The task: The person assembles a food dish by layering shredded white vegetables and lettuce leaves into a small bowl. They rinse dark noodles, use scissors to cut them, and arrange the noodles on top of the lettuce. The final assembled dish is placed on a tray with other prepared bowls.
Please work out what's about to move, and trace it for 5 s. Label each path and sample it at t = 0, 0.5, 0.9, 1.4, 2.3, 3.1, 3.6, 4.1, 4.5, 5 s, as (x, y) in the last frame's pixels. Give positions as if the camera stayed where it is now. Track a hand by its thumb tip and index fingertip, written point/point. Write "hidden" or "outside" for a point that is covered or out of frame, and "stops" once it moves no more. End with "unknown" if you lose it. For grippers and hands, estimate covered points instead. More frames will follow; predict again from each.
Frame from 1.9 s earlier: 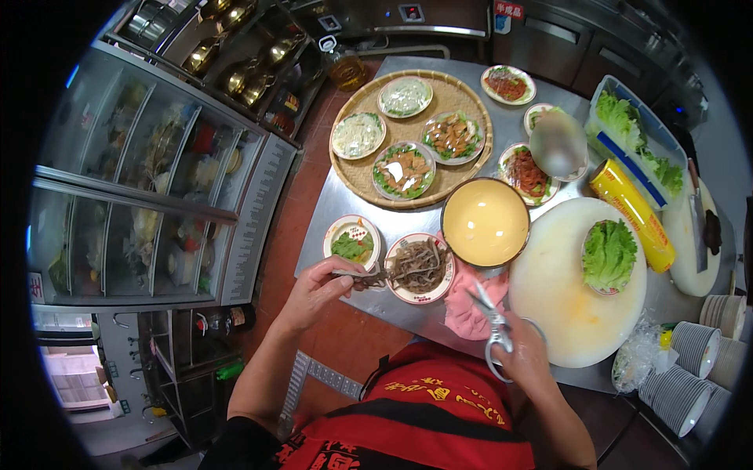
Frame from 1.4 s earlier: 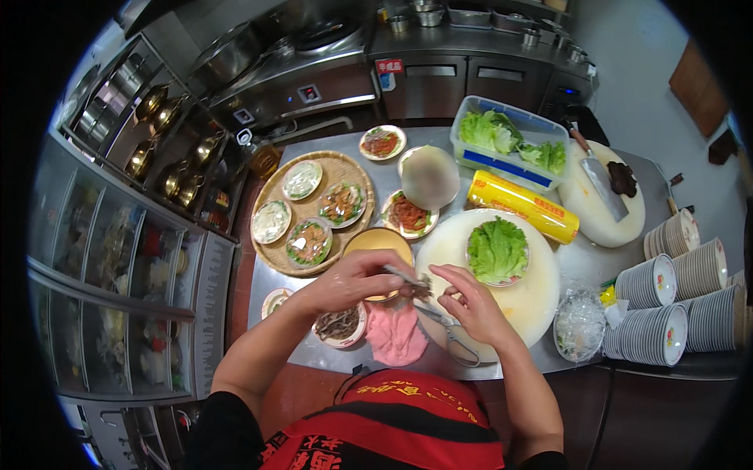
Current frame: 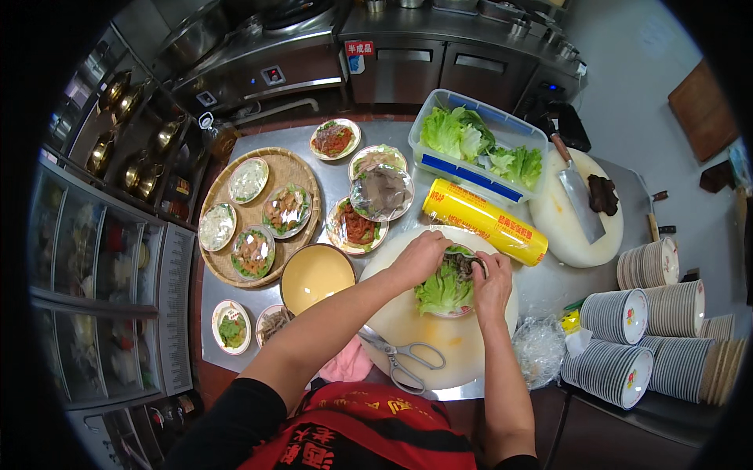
small bunch of dark noodles: hidden hidden hidden (278, 331) (261, 339) (458, 279) (434, 280) (435, 282) (433, 288) hidden
left hand: (439, 258)/(449, 247) (444, 255)/(444, 249) (412, 248)/(412, 242) (278, 346)/(276, 342) (258, 338)/(259, 330) (438, 267)/(449, 267) (416, 270)/(430, 262) (422, 277)/(426, 265) (272, 317)/(271, 312) (282, 332)/(279, 327)
right hand: (477, 266)/(482, 254) (469, 261)/(473, 260) (484, 261)/(488, 255) (313, 340)/(308, 334) (285, 341)/(278, 326) (461, 300)/(466, 291) (441, 311)/(440, 301) (448, 312)/(447, 304) (329, 337)/(325, 329) (297, 326)/(298, 319)

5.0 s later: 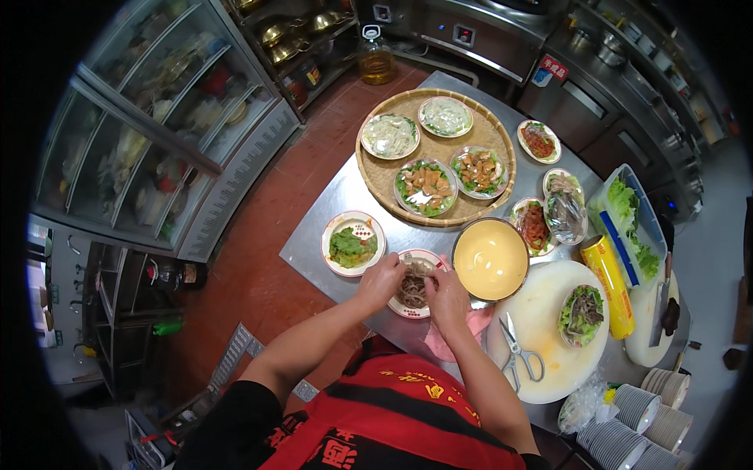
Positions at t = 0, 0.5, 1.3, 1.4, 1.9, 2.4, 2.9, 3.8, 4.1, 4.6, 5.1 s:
few dark noodle strands: (414, 274) (447, 264) (585, 312) (571, 326) (569, 326) (563, 323) hidden hidden hidden hidden hidden
large bunch of grey-brown noodles: (413, 290) (413, 290) (413, 290) (413, 290) (413, 290) (413, 290) (413, 290) (396, 278) (413, 281) (505, 305) (618, 315)
left hand: (402, 277)/(402, 271) (429, 261)/(427, 259) (587, 321)/(592, 318) (568, 332)/(575, 329) (556, 340)/(565, 336) (486, 303)/(490, 297) (396, 291)/(395, 279) (384, 267)/(390, 268) (395, 264)/(398, 265) (490, 287)/(493, 285) (612, 297)/(614, 296)
right hand: (429, 281)/(433, 275) (471, 276)/(469, 268) (607, 320)/(609, 314) (594, 328)/(596, 323) (591, 337)/(593, 327) (585, 328)/(594, 313) (560, 326)/(556, 315) (414, 285)/(412, 273) (420, 286)/(420, 282) (519, 317)/(516, 304) (628, 320)/(626, 310)

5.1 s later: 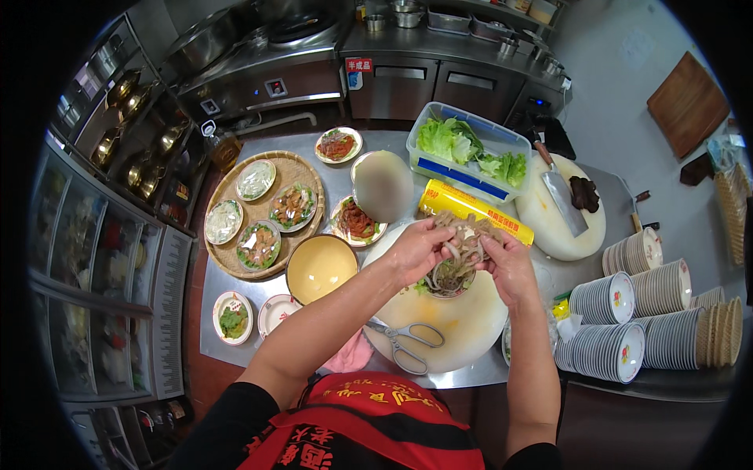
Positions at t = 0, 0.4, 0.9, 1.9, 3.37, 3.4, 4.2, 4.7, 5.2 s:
metal kitchen scissors: (401, 338) (401, 338) (401, 338) (401, 338) (463, 303) (462, 302) (463, 313) (431, 342) (438, 342)
large bunch of grey-brown noodles: (464, 243) (449, 270) (446, 270) (446, 269) (447, 265) (447, 265) (447, 265) (447, 265) (449, 271)
clump of light brown noodle trimmings: hidden hidden hidden hidden (438, 240) (438, 240) (423, 254) (372, 297) (393, 324)
left hand: (450, 230)/(455, 227) (440, 258)/(437, 246) (432, 258)/(435, 240) (433, 244)/(432, 239) (435, 238)/(438, 231) (436, 238)/(438, 231) (414, 256)/(413, 251) (370, 301)/(371, 298) (433, 269)/(432, 263)
right hand: (483, 238)/(476, 231) (470, 264)/(471, 262) (470, 266)/(474, 263) (463, 249)/(465, 247) (467, 288)/(444, 298) (466, 286)/(443, 297) (452, 318)/(453, 313) (438, 356)/(437, 336) (468, 267)/(472, 262)

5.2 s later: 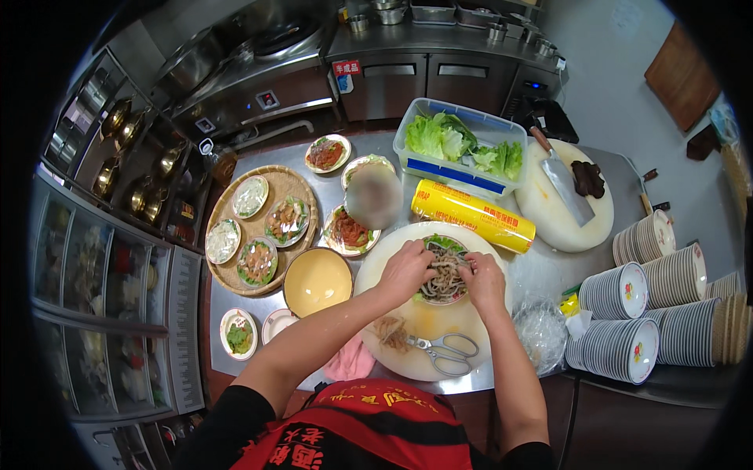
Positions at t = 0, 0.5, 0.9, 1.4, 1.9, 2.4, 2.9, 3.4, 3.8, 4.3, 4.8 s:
left hand: (429, 274)/(427, 268) (435, 249)/(433, 242) (443, 261)/(456, 246) (424, 256)/(427, 243) (423, 268)/(421, 262) (417, 271)/(419, 262) (417, 279)/(410, 249) (395, 259)/(396, 245) (412, 250)/(416, 246) (412, 255)/(428, 245) (382, 316)/(384, 310)
right hand: (465, 268)/(470, 263) (462, 259)/(465, 252) (460, 267)/(462, 252) (463, 284)/(461, 271) (468, 289)/(468, 283) (462, 291)/(462, 286) (458, 276)/(464, 251) (473, 268)/(475, 250) (482, 269)/(481, 261) (476, 269)/(472, 259) (411, 334)/(417, 329)

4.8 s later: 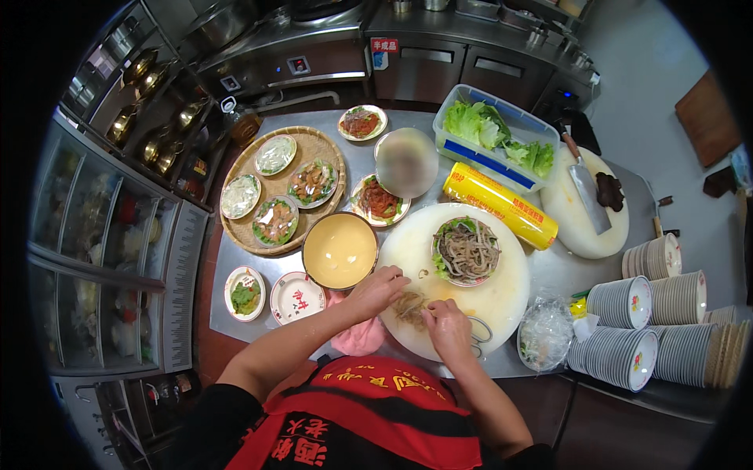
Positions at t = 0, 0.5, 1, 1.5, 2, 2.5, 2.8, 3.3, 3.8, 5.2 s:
clump of light brown noodle trimmings: (411, 308) (412, 309) (412, 301) (314, 346) (268, 356) (348, 336) (426, 286) (457, 250) (462, 237) (451, 229)
left hand: (400, 290)/(403, 285) (407, 302)/(408, 296) (393, 295)/(396, 287) (308, 327)/(330, 321) (267, 340)/(274, 342) (349, 331)/(361, 321) (419, 278)/(425, 276) (449, 247)/(450, 245) (442, 241)/(443, 239) (445, 246)/(436, 231)
right hand: (427, 312)/(434, 308) (410, 310)/(417, 299) (415, 313)/(414, 306) (320, 356)/(310, 337) (283, 372)/(281, 360) (356, 338)/(362, 331) (440, 285)/(449, 272) (469, 260)/(469, 251) (489, 239)/(488, 235) (471, 227)/(468, 217)

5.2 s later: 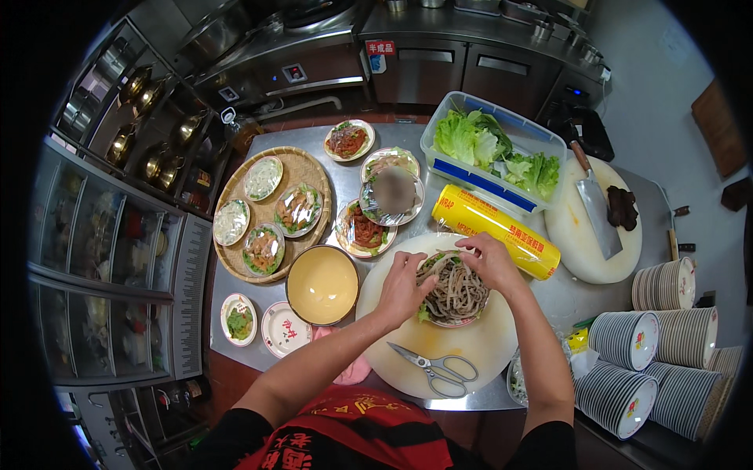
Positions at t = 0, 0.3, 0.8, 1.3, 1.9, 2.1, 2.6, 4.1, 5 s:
large bunch of grey-brown noodles: (454, 290) (454, 290) (454, 290) (456, 289) (454, 287) (454, 287) (451, 291) (449, 287) (473, 296)
left hand: (432, 280)/(423, 263) (428, 272)/(426, 265) (424, 275)/(418, 271) (444, 282)/(450, 254) (417, 267)/(425, 249) (422, 285)/(431, 268) (428, 274)/(427, 265) (435, 272)/(434, 261) (483, 235)/(487, 226)
right hand: (461, 259)/(460, 247) (456, 259)/(450, 250) (457, 261)/(458, 257) (472, 274)/(471, 251) (468, 286)/(474, 267) (429, 317)/(432, 306) (432, 313)/(436, 307) (449, 290)/(454, 283) (557, 269)/(555, 261)

